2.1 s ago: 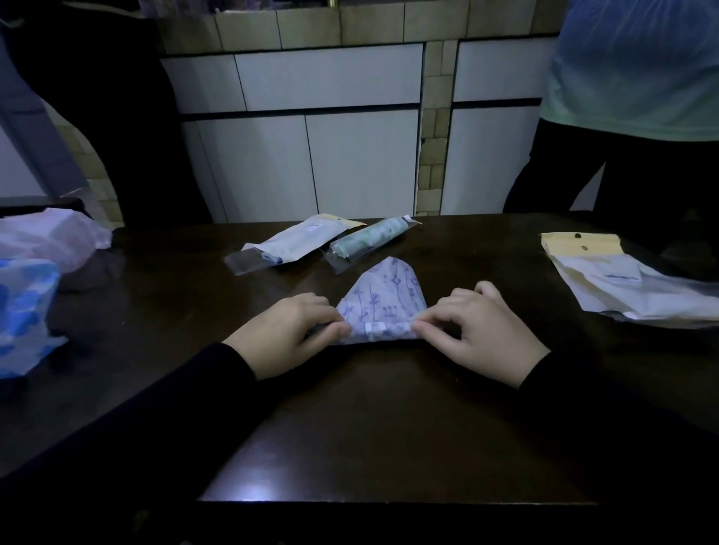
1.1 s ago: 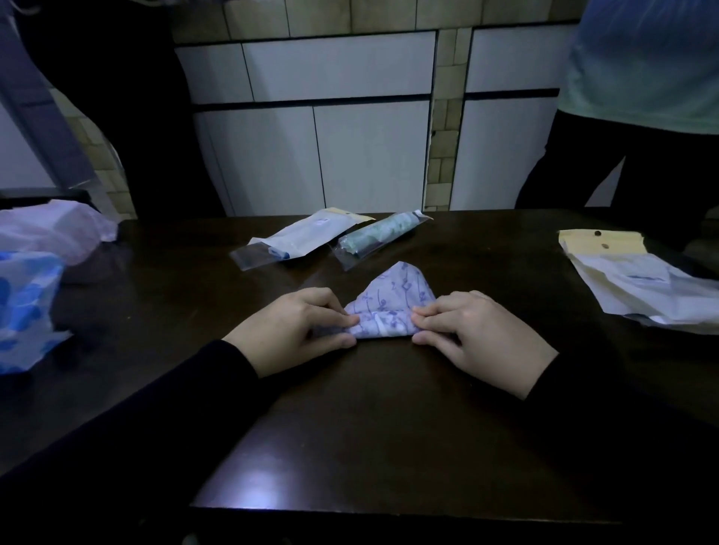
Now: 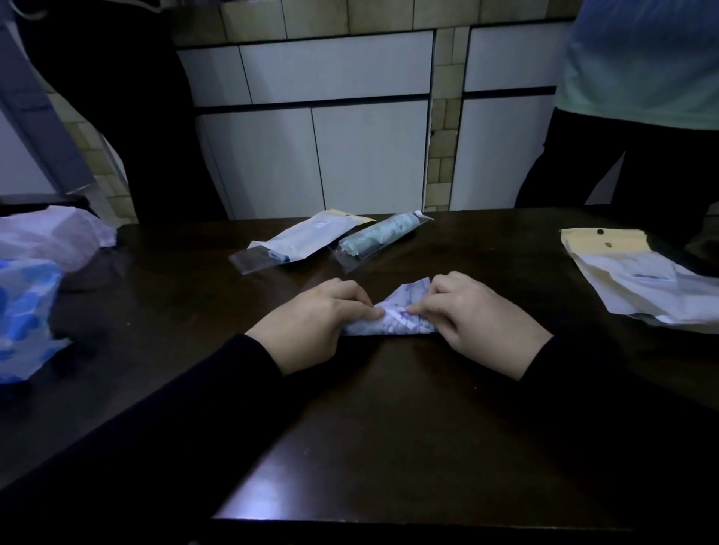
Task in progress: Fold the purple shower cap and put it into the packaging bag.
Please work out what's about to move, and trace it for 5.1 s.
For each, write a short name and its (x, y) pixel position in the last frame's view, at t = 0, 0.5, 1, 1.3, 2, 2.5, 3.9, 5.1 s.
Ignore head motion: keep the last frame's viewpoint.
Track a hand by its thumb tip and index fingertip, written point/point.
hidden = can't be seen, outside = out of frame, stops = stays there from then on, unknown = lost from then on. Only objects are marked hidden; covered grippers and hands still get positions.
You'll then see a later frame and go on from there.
purple floral shower cap: (393, 316) (399, 318) (396, 320) (395, 318) (406, 320) (453, 287) (339, 257) (289, 331)
clear packaging bag with white insert and yellow header: (637, 280) (637, 280) (637, 280) (637, 280) (637, 280) (637, 280) (434, 306) (452, 317)
left hand: (353, 317)/(379, 313) (377, 331)/(377, 318) (369, 313)/(375, 313) (364, 308)/(382, 310) (398, 329)/(386, 321) (449, 295)/(445, 283) (338, 270)/(332, 275) (304, 325)/(280, 331)
right hand: (420, 309)/(398, 300) (424, 323)/(416, 306) (417, 296)/(424, 297) (420, 306)/(411, 297) (422, 323)/(415, 309) (642, 283)/(629, 230) (410, 305)/(399, 270) (367, 347)/(359, 313)

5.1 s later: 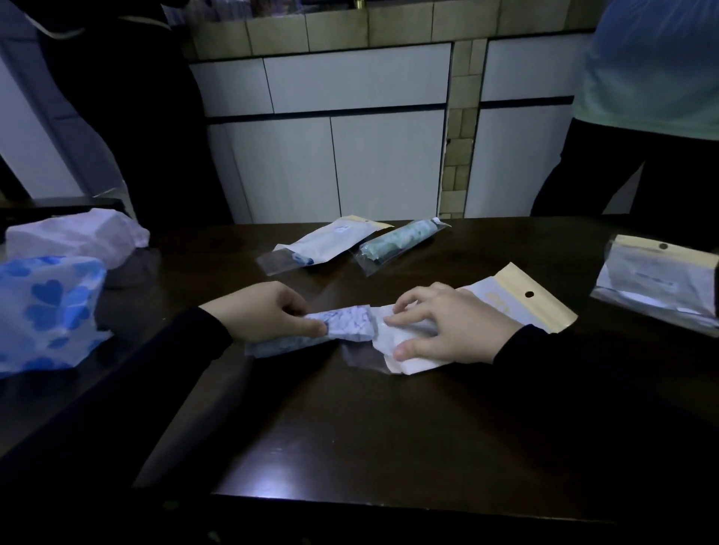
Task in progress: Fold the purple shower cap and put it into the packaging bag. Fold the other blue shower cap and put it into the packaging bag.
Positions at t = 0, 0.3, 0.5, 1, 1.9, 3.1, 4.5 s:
purple floral shower cap: (315, 329) (334, 309) (338, 313) (339, 325) (360, 327) hidden hidden
clear packaging bag with white insert and yellow header: (472, 320) (474, 323) (472, 318) (469, 321) (460, 319) (446, 249) hidden
blue clover-print shower cap: (45, 312) (45, 312) (45, 312) (45, 312) (45, 312) (45, 312) outside
left hand: (330, 324)/(306, 330) (329, 310)/(315, 308) (337, 314)/(323, 308) (320, 310)/(302, 321) (362, 319)/(359, 333) (330, 306)/(318, 293) outside
right hand: (389, 347)/(380, 315) (393, 320)/(396, 312) (394, 310)/(393, 301) (379, 333)/(378, 303) (387, 331)/(383, 292) (432, 258)/(419, 246) (38, 313)/(15, 298)

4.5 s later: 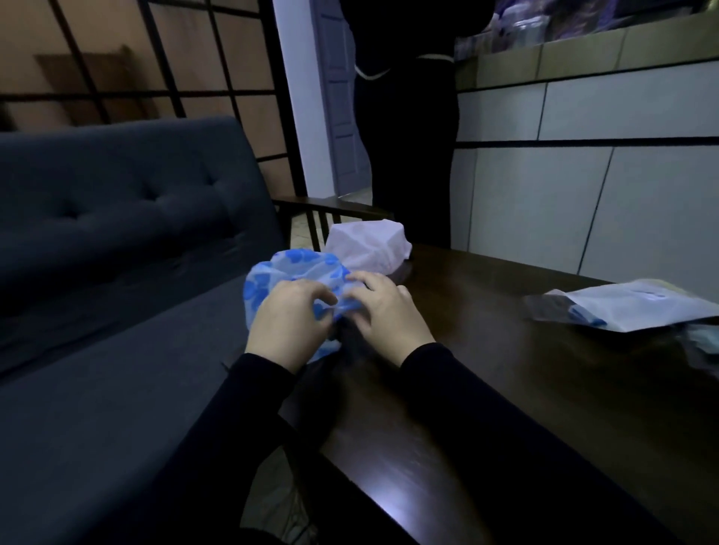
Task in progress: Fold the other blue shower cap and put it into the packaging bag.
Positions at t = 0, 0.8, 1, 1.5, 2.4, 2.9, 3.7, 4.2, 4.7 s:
blue clover-print shower cap: (301, 294) (539, 319) (625, 386) outside (690, 459) (614, 474) (635, 485) (618, 483) (615, 491)
left hand: (329, 308)/(332, 298) (489, 238)/(469, 245) (586, 323)/(557, 318) outside/(707, 400) (552, 327)/(522, 292) (610, 443)/(558, 353) outside/(590, 396) (648, 419)/(594, 334) (617, 421)/(551, 345)
right hand: (351, 307)/(339, 289) (587, 192)/(571, 247) (701, 273)/(670, 293) outside outside (662, 440)/(677, 406) (662, 542)/(648, 430) (613, 417)/(602, 354) (643, 407)/(639, 354)

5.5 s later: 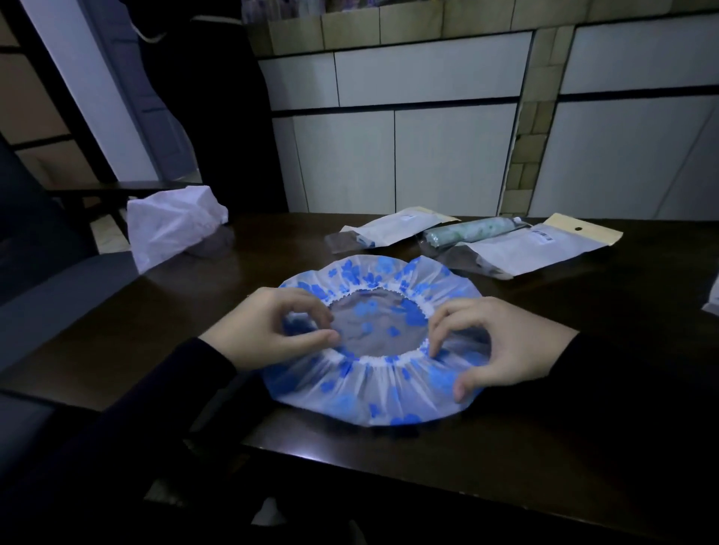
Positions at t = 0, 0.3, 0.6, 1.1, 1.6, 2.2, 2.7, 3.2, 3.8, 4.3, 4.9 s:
blue clover-print shower cap: (379, 337) (381, 330) (383, 312) (386, 285) (380, 308) (378, 313) (371, 309) (355, 310) (348, 319) (350, 338) (377, 336)
left hand: (343, 336)/(335, 332) (314, 408)/(336, 356) (320, 398)/(337, 355) (322, 283)/(325, 291) (326, 292)/(308, 295) (355, 289)/(337, 275) (331, 273)/(316, 286) (357, 345)/(354, 297) (360, 351)/(344, 292) (346, 347)/(334, 315) (394, 386)/(370, 301)
right hand: (442, 398)/(428, 360) (455, 372)/(436, 354) (458, 296)/(442, 314) (453, 267)/(446, 277) (443, 276)/(446, 251) (395, 285)/(415, 271) (402, 256)/(409, 265) (380, 315)/(367, 277) (350, 301)/(349, 271) (366, 322)/(364, 273) (382, 313)/(372, 281)

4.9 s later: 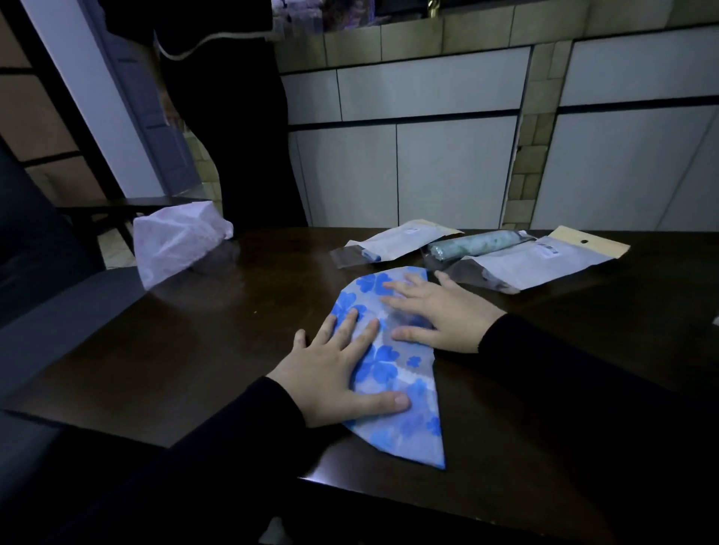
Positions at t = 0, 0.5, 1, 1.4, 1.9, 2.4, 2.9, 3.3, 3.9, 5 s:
blue clover-print shower cap: (385, 354) (401, 355) (400, 359) (393, 341) (395, 350) (387, 347) (383, 344) (385, 332) (384, 328) (389, 322)
left hand: (405, 406)/(378, 318) (405, 392)/(398, 374) (390, 443)/(397, 399) (391, 405)/(385, 394) (402, 421)/(382, 412) (385, 393)/(377, 394) (403, 411)/(408, 390) (385, 370)/(375, 379) (378, 371)/(374, 367) (374, 354)/(372, 353)
right hand: (390, 330)/(379, 298) (433, 397)/(426, 392) (449, 425)/(448, 420) (459, 395)/(453, 379) (456, 398)/(462, 406) (434, 382)/(452, 384) (445, 408)/(428, 385) (420, 358)/(427, 366) (417, 371)/(414, 370) (418, 342)/(414, 340)

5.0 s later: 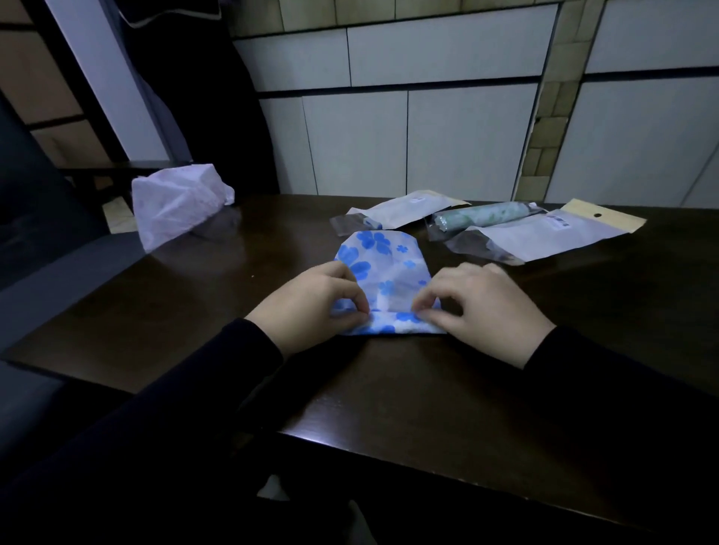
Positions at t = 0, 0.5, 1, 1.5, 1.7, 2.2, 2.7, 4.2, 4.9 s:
blue clover-print shower cap: (385, 288) (378, 287) (388, 299) (390, 296) (389, 294) (389, 295) (396, 303) (403, 304) (402, 296)
left hand: (369, 319)/(366, 318) (366, 335)/(358, 324) (358, 317)/(349, 328) (357, 318)/(376, 324) (362, 328)/(368, 324) (360, 324)/(354, 324) (360, 314)/(360, 311) (368, 307)/(366, 313) (385, 321)/(381, 305)
right hand: (413, 309)/(410, 306) (413, 330)/(407, 318) (418, 318)/(420, 328) (430, 314)/(400, 317) (426, 319)/(401, 321) (424, 323)/(416, 327) (422, 308)/(432, 324) (417, 307)/(442, 325) (422, 304)/(418, 306)

